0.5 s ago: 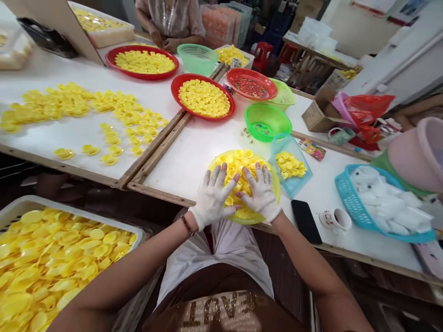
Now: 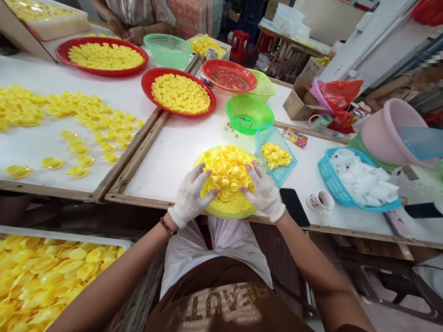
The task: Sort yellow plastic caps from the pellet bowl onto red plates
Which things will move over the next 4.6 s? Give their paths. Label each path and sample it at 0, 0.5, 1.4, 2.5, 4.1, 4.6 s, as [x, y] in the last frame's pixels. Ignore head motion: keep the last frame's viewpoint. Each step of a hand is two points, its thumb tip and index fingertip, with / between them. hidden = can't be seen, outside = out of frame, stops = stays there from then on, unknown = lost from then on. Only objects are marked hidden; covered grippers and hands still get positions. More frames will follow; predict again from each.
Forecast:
yellow plastic cap: hidden hidden [229, 189] [227, 189] [76, 173] [82, 167]
left hand: [219, 191]/[214, 172] [215, 189]/[214, 185] [221, 194]/[219, 190] [221, 190]/[223, 187] [104, 171]/[94, 180] [215, 195]/[215, 186]
right hand: [240, 188]/[244, 168] [235, 189]/[232, 187] [238, 192]/[239, 195] [242, 201]/[239, 201] [240, 204]/[236, 204] [229, 208]/[240, 195]

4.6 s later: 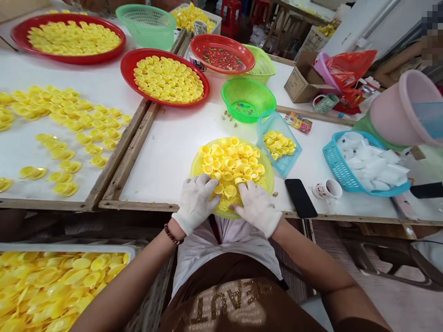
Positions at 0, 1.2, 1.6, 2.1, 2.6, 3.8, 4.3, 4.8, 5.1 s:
yellow plastic cap: [230, 191] [231, 189] [231, 190] [170, 189] [80, 176] [86, 176] stops
yellow plastic cap: hidden hidden hidden hidden hidden [230, 190] [231, 192] [227, 190] [186, 182]
left hand: [219, 194]/[217, 184] [232, 194]/[231, 186] [233, 196]/[228, 188] [169, 192]/[163, 186] [94, 166]/[82, 163] [227, 197]/[224, 189] [228, 197]/[226, 190] [228, 195]/[228, 187] [190, 187]/[183, 177]
right hand: [234, 207]/[245, 192] [244, 190]/[241, 187] [248, 188]/[242, 188] [245, 200]/[239, 198] [247, 196]/[241, 196] [243, 191]/[238, 191] [240, 190]/[238, 195] [238, 180]/[234, 178] [236, 182]/[235, 183]

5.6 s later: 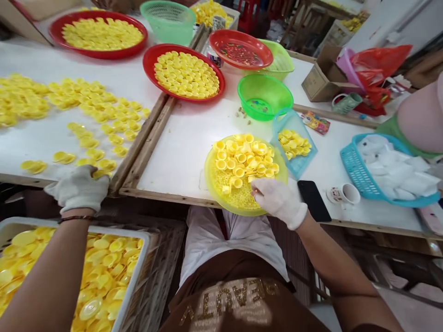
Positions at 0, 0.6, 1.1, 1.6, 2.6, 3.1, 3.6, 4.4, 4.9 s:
yellow plastic cap: hidden hidden hidden [244, 192] [234, 184] [234, 185] [237, 181] [238, 183] [241, 181]
left hand: [106, 173]/[100, 176] [231, 193]/[227, 186] [224, 188]/[223, 181] [240, 198]/[243, 192] [234, 188]/[235, 179] [232, 189]/[233, 177] [239, 187]/[237, 175] stops
right hand: [252, 190]/[251, 190] [250, 190]/[245, 190] [252, 197]/[251, 191] [252, 191]/[246, 190] [258, 192]/[253, 190] [264, 186]/[256, 188] [249, 196]/[251, 188] [249, 185]/[244, 187] [250, 184]/[246, 185]

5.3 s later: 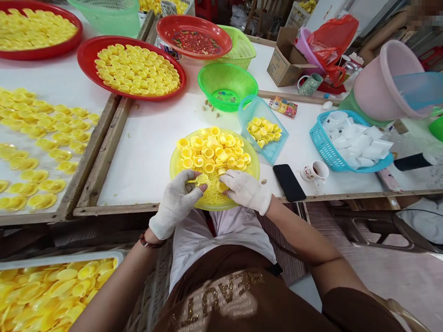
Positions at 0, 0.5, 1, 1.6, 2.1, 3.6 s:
yellow plastic cap: [202, 181] [200, 180] [202, 183] [203, 187] [205, 188] [65, 201]
left hand: [206, 187]/[200, 176] [204, 185]/[200, 172] [206, 188]/[201, 177] [205, 192]/[204, 180] [206, 193]/[205, 183] [71, 202]/[68, 199]
right hand: [225, 191]/[223, 184] [236, 181]/[233, 183] [229, 188]/[223, 181] [228, 190]/[226, 181] [232, 185]/[229, 190] [162, 192]/[162, 188]

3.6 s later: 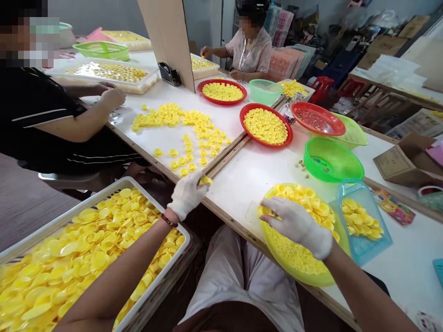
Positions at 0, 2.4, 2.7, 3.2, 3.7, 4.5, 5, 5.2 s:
yellow plastic cap: hidden hidden [298, 228] [294, 225] [302, 233] [295, 228] [182, 163] [177, 166]
left hand: [209, 183]/[206, 180] [211, 169]/[203, 167] [303, 237]/[299, 225] [298, 224]/[289, 223] [306, 232]/[298, 231] [294, 227]/[292, 225] [184, 164]/[182, 168] [180, 164]/[174, 167]
right hand: [262, 214]/[261, 211] [316, 241]/[315, 244] [308, 237]/[309, 240] [297, 243]/[290, 235] [314, 238]/[305, 231] [316, 243]/[306, 239] [306, 250]/[298, 248] [303, 250]/[297, 247]

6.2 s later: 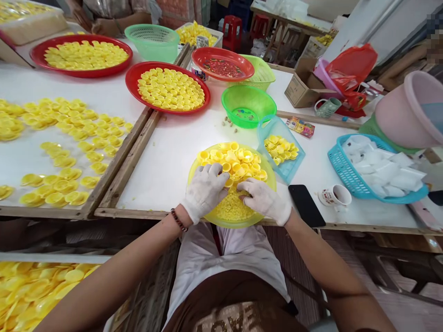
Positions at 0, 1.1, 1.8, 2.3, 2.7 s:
yellow plastic cap: [228, 183] [224, 194] [205, 193] [62, 172] [81, 170]
left hand: [233, 183]/[230, 171] [227, 199]/[226, 191] [210, 200]/[208, 189] [78, 171]/[64, 167] [93, 165]/[78, 173]
right hand: [242, 195]/[236, 192] [241, 196]/[238, 202] [239, 201]/[235, 204] [241, 203]/[233, 202] [236, 203]/[235, 203]

